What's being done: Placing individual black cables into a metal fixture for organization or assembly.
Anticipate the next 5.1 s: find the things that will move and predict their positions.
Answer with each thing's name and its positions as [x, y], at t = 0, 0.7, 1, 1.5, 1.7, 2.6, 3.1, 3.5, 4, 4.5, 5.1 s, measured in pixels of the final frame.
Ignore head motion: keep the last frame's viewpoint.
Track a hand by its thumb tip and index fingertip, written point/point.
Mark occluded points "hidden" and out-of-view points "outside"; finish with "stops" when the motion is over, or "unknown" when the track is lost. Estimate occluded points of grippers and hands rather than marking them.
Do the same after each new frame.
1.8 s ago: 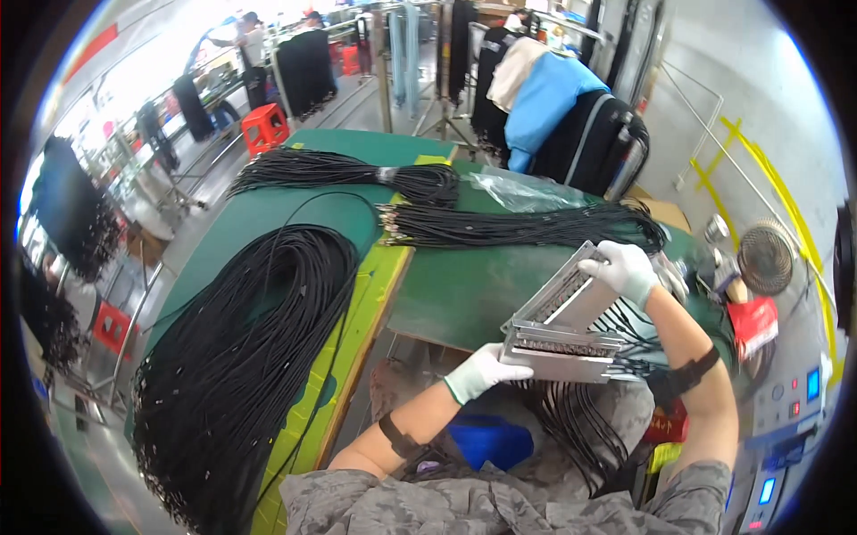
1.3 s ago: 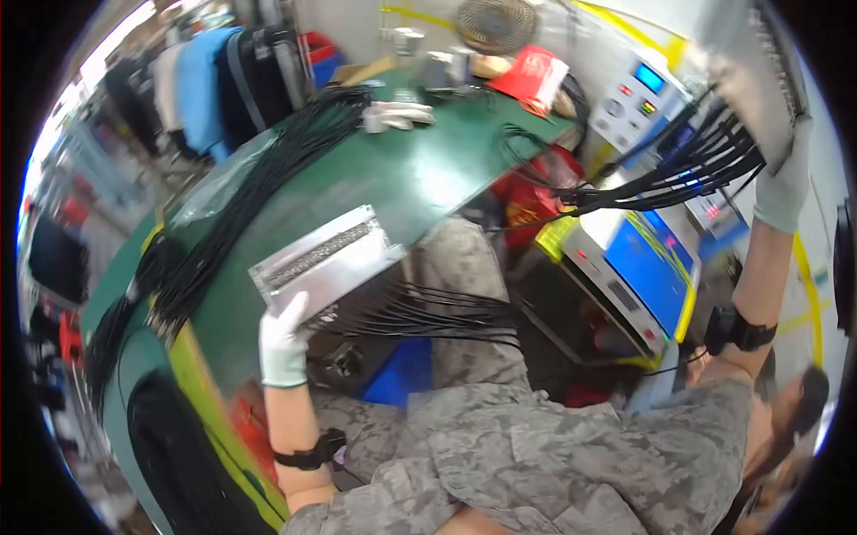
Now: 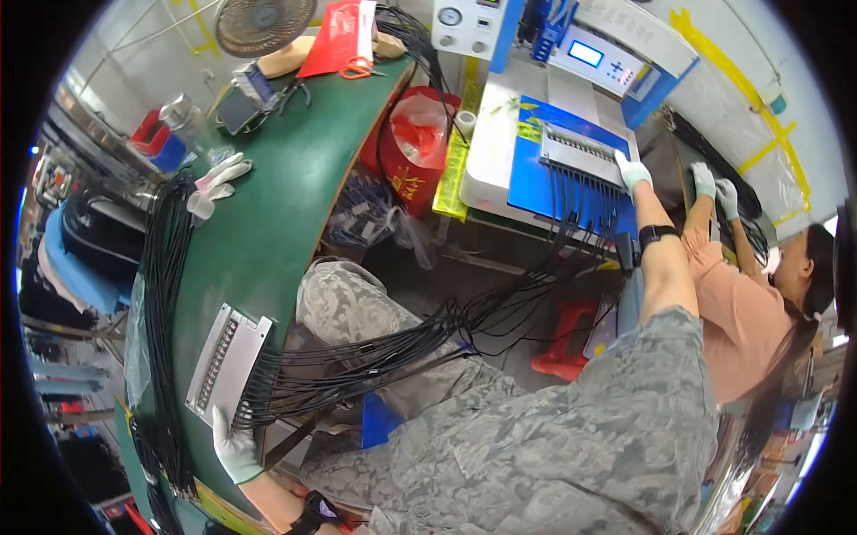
metal fixture loaded with black cables: [581, 154] [595, 151] [595, 151] [583, 122] [583, 120] [585, 124] [585, 124] hidden hidden hidden hidden
hinged metal cable fixture: [228, 365] [231, 366] [235, 354] [228, 366] [227, 366] [242, 366] [242, 366] [227, 374] [240, 412] [241, 389] [244, 401]
small bunch of black cables: [355, 368] [355, 368] [355, 368] [355, 368] [355, 368] [355, 368] [355, 368] [348, 367] [340, 367] [300, 391] [300, 382]
left hand: [211, 408]/[221, 390] [215, 404]/[228, 388] [210, 405]/[221, 386] [211, 409]/[217, 390] [211, 411]/[215, 391] [253, 429]/[221, 415] [251, 426]/[224, 419] [208, 484]/[181, 463] [265, 446]/[221, 445] [272, 407]/[220, 393] [273, 411]/[221, 396]
right hand: [615, 150]/[623, 154] [637, 217]/[643, 208] [643, 208]/[638, 213] [593, 153]/[602, 156] [592, 151]/[602, 155] [268, 284]/[284, 285] [255, 321]/[269, 316] [236, 489]/[196, 457] [313, 334]/[315, 327] [277, 355]/[286, 380] [296, 351]/[294, 373]

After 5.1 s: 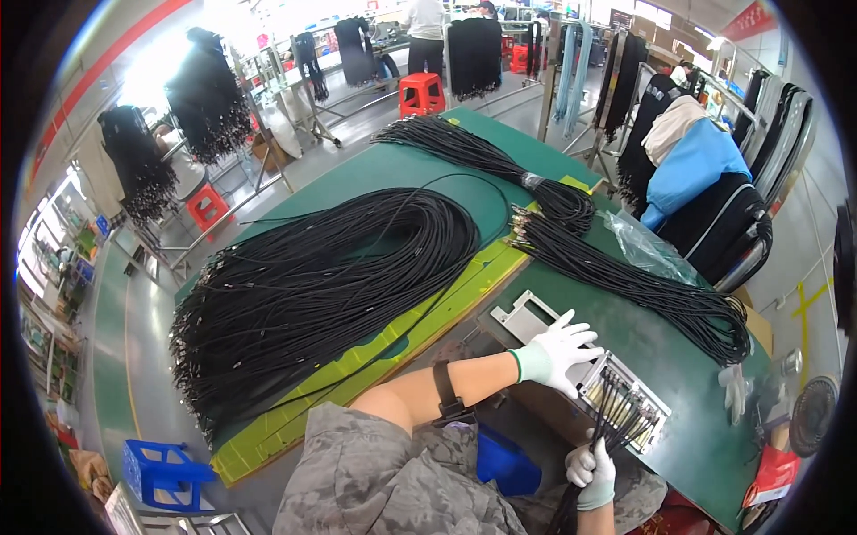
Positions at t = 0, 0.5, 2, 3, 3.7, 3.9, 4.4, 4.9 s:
small bunch of black cables: [596, 448] [578, 480] hidden hidden hidden hidden hidden hidden
long bundle of black cables: [629, 284] [629, 284] [629, 284] [633, 295] [608, 286] [621, 295] [608, 296] [603, 307]
left hand: [571, 396]/[602, 347] [566, 396]/[598, 348] [548, 278]/[545, 271] [571, 266]/[584, 259] [546, 230]/[578, 213] [645, 306]/[667, 270] [686, 351]/[691, 306] [656, 375]/[680, 338]
right hand: [606, 438]/[591, 429] [590, 475]/[570, 467] [680, 359]/[700, 321] [667, 392]/[679, 380] [661, 389]/[672, 380] [665, 390]/[685, 377] [666, 380]/[698, 361] [711, 391]/[733, 381]

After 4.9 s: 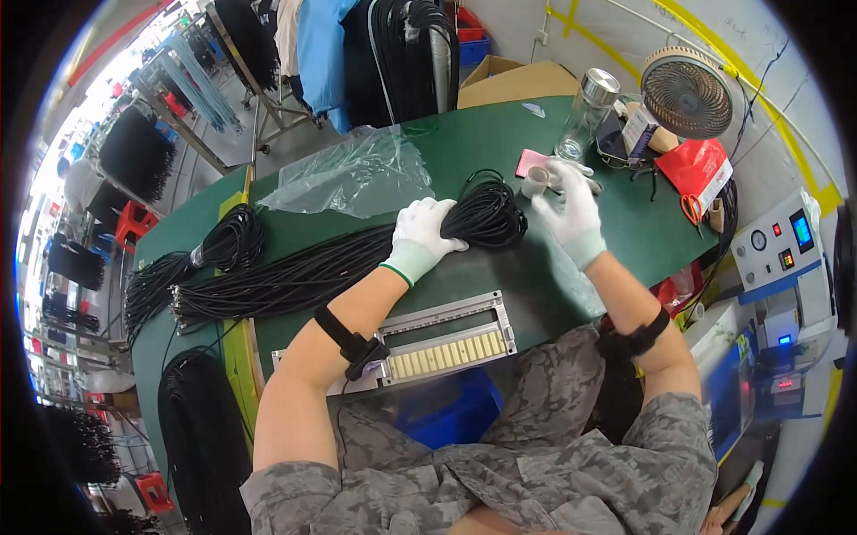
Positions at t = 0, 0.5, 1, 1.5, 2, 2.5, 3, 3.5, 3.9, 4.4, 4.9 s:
long bundle of black cables: [355, 261] [348, 260] [338, 268] [338, 268] [334, 266] [328, 273] [328, 275] [336, 275] [330, 269] [326, 266] [328, 262]
roll of clear wrapping film: [536, 181] [545, 200] [516, 306] [504, 220] [441, 187] [464, 213] [464, 219] [455, 220] [479, 215] [466, 257] [460, 253]
left hand: [464, 251]/[448, 198] [467, 234]/[451, 179] [490, 317]/[482, 314] [454, 276]/[451, 279] [437, 238]/[447, 241] [450, 238]/[453, 240] [456, 248]/[457, 248] [447, 253]/[451, 253] [440, 255]/[451, 255] [433, 192]/[446, 197] [443, 195]/[448, 200]
right hand: [531, 208]/[545, 177] [542, 215]/[546, 178] [518, 301]/[490, 283] [502, 235]/[490, 216] [433, 201]/[441, 177] [451, 217]/[468, 222] [451, 210]/[458, 229] [448, 214]/[453, 225] [478, 200]/[463, 211] [468, 250]/[462, 246] [471, 274]/[472, 260]

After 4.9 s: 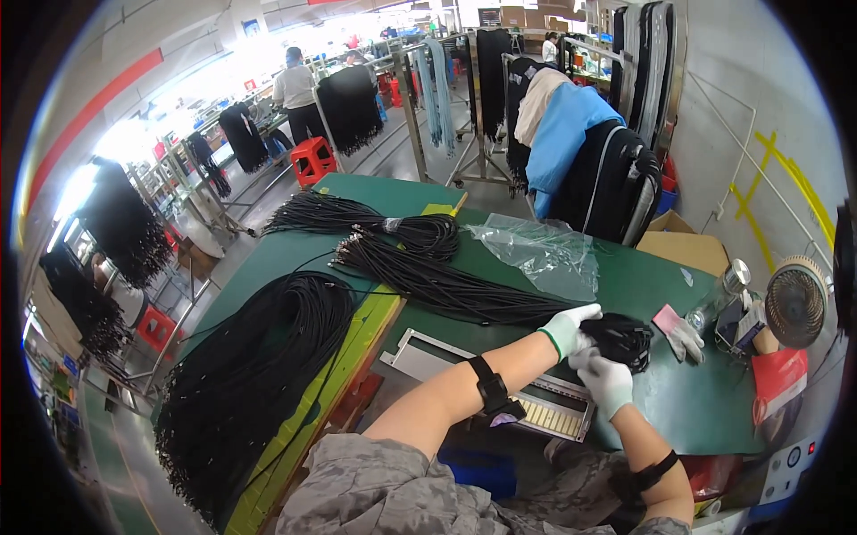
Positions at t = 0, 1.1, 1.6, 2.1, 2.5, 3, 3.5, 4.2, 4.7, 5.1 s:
long bundle of black cables: [489, 300] [471, 299] [476, 300] [495, 306] [502, 299] [488, 300] [495, 301] [490, 302] [509, 293] [518, 296]
roll of clear wrapping film: [583, 353] [623, 317] [596, 298] [598, 296] [563, 347] [575, 354] [607, 310] [568, 366] [582, 342] [635, 296]
left hand: [594, 305]/[595, 311] [599, 335]/[593, 344] [585, 346]/[586, 347] [582, 351]/[589, 351] [583, 328]/[589, 321] [577, 348]/[594, 350] [587, 342]/[596, 336] [577, 358]/[568, 361] [582, 322]/[593, 325] [554, 315]/[562, 306]
right hand: [580, 373]/[587, 364] [622, 332]/[634, 327] [601, 307]/[607, 297] [602, 303]/[608, 296] [596, 328]/[593, 315] [576, 374]/[577, 335] [600, 316]/[605, 298] [572, 346]/[588, 325] [590, 310]/[601, 284] [626, 299]/[635, 272]

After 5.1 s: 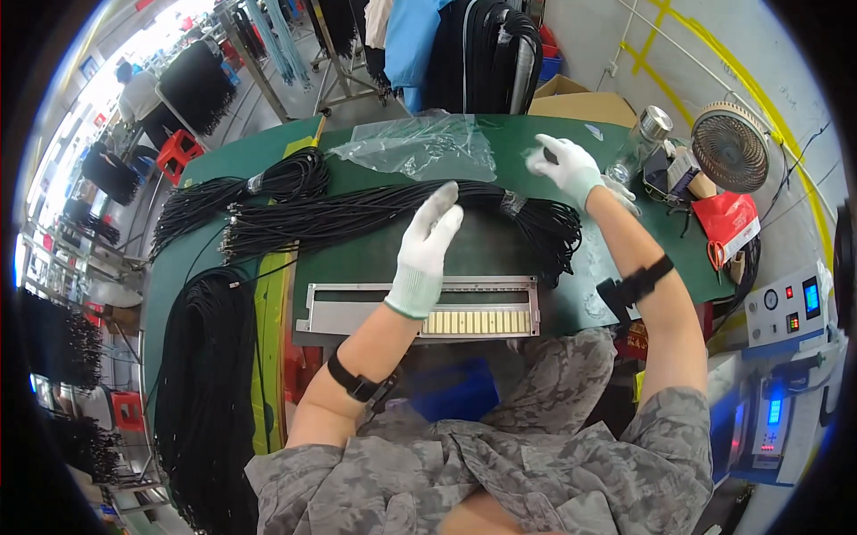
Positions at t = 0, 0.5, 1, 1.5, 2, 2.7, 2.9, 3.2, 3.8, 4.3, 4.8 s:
hinged metal cable fixture: [431, 309] [431, 309] [431, 309] [431, 309] [425, 316] [409, 320] stops
long bundle of black cables: [402, 203] [377, 207] [410, 267] [233, 155] [221, 197] stops
roll of clear wrapping film: [540, 160] [553, 175] stops
single black cable: hidden hidden hidden hidden [264, 211] [264, 211] [264, 211] [266, 217] [206, 399] hidden hidden
left hand: [449, 210]/[456, 196] [408, 253]/[434, 245] [284, 225]/[301, 214] [133, 225]/[139, 207] [378, 296]/[373, 275] [378, 350]/[366, 340] [303, 290]/[289, 282] [272, 247]/[271, 246] [212, 412]/[208, 393] [228, 313]/[206, 315] [210, 309]/[207, 309]
right hand: [530, 166]/[532, 136] [516, 220]/[529, 201] [632, 322]/[623, 275] [292, 165]/[290, 136] [434, 298]/[414, 257] [446, 242]/[437, 204] [459, 236]/[459, 201] [478, 237]/[478, 213] stops

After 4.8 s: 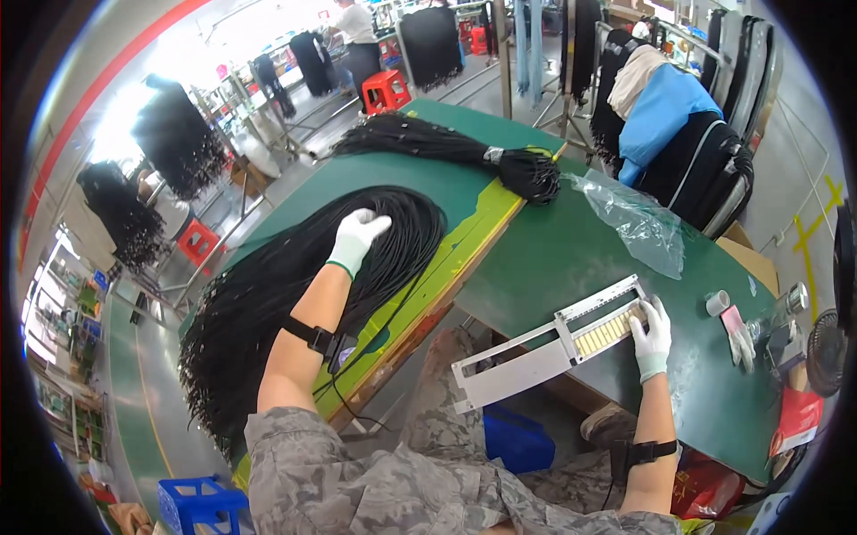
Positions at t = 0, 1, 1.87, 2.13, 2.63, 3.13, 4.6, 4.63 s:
handful of looped black cables: hidden [378, 213] [365, 214] [364, 212] [366, 202] [374, 193] [401, 265] [399, 263]
left hand: [390, 217]/[381, 216] [389, 215]/[380, 217] [372, 212]/[376, 215] [367, 206]/[375, 209] [375, 190]/[392, 200] [391, 191]/[392, 200] [440, 312]/[434, 297] [437, 316]/[432, 301]

